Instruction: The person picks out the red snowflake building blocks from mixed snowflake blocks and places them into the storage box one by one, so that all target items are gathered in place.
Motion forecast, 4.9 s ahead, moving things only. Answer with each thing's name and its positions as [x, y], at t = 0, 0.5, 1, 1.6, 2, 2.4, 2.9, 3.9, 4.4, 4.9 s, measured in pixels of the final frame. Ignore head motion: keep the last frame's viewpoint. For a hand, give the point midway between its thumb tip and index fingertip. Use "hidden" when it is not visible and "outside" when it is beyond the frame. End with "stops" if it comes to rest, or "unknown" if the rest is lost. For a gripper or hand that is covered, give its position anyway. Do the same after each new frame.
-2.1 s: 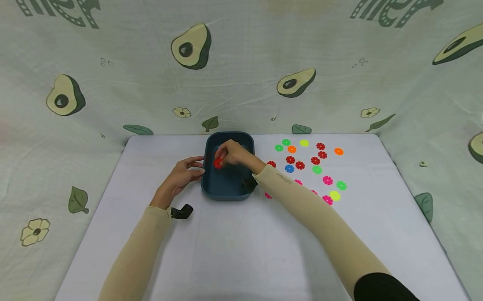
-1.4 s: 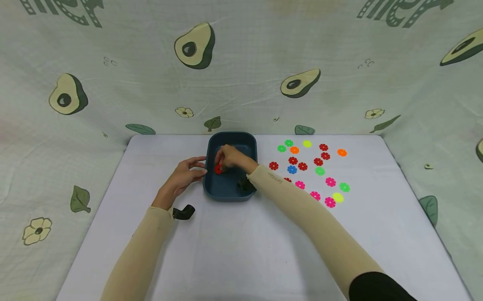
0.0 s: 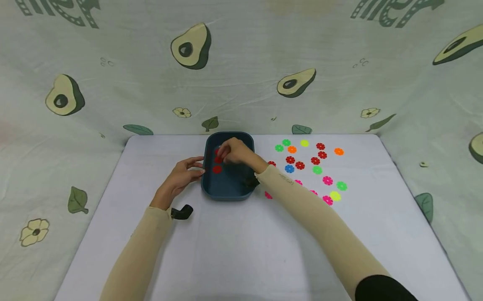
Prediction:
red snowflake block: [285, 180] [285, 180] [285, 180] [285, 180] [285, 180] [285, 180] [285, 180] [284, 181] [284, 179] [279, 169]
right hand: [223, 159] [248, 154] [265, 160] [281, 168] [286, 174] [288, 177] [285, 181] [285, 182] [288, 179] [281, 169]

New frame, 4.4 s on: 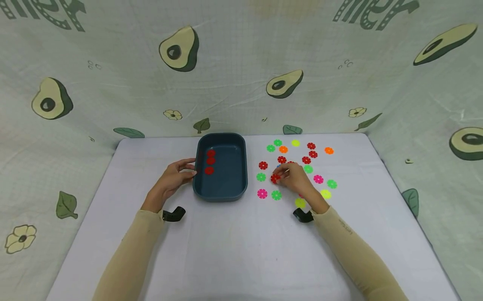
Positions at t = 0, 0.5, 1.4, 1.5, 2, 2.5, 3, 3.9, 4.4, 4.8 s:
red snowflake block: [275, 179] [270, 169] [245, 161] [242, 161] [226, 163] [214, 165] [210, 169] [208, 178] stops
right hand: [279, 179] [272, 168] [246, 161] [243, 161] [226, 163] [214, 164] [210, 169] [208, 178] stops

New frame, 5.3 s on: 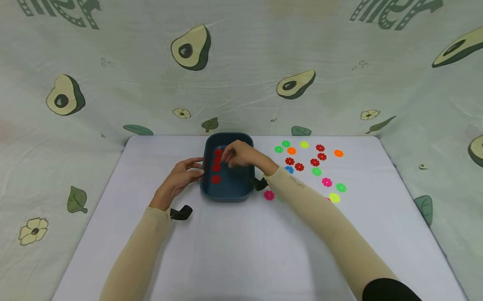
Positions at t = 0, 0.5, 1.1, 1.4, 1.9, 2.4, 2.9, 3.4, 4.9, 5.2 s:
red snowflake block: [271, 166] [271, 166] [271, 166] [271, 166] [271, 166] [271, 166] [270, 166] [271, 168] [245, 164] [237, 168]
right hand: [228, 165] [256, 159] [280, 163] [282, 164] [278, 165] [272, 166] [271, 168] [272, 168] [247, 162] [237, 166]

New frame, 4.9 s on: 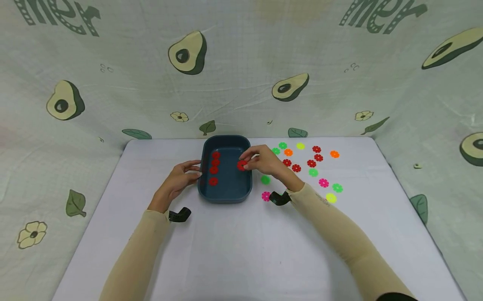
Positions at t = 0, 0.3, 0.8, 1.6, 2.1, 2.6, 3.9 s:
red snowflake block: [242, 166] [234, 169] [222, 175] [215, 185] stops
right hand: [244, 164] [234, 168] [221, 175] [214, 185] [213, 189] [214, 187] [218, 179]

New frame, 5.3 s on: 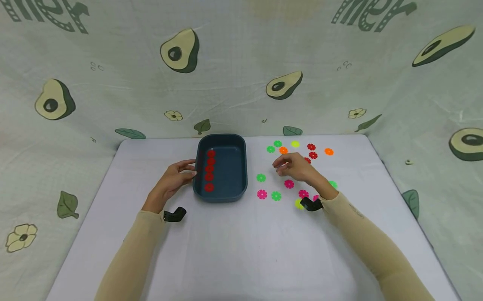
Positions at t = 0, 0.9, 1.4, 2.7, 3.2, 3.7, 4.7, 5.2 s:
red snowflake block: [290, 166] [290, 166] [291, 165] [290, 163] [280, 155] [260, 151] [227, 151] [222, 152]
right hand: [278, 170] [297, 164] [293, 165] [294, 161] [284, 154] [264, 149] [229, 150] [223, 152]

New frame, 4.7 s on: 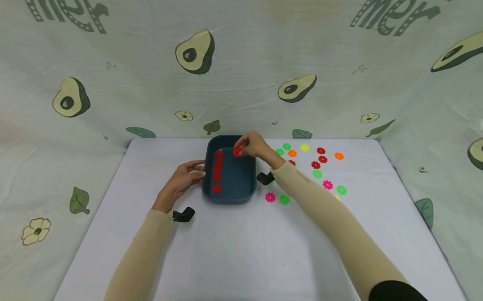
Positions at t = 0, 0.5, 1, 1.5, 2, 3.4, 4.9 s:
right hand: [239, 151] [233, 153] [232, 154] [231, 154] [231, 154] [265, 152] [297, 164]

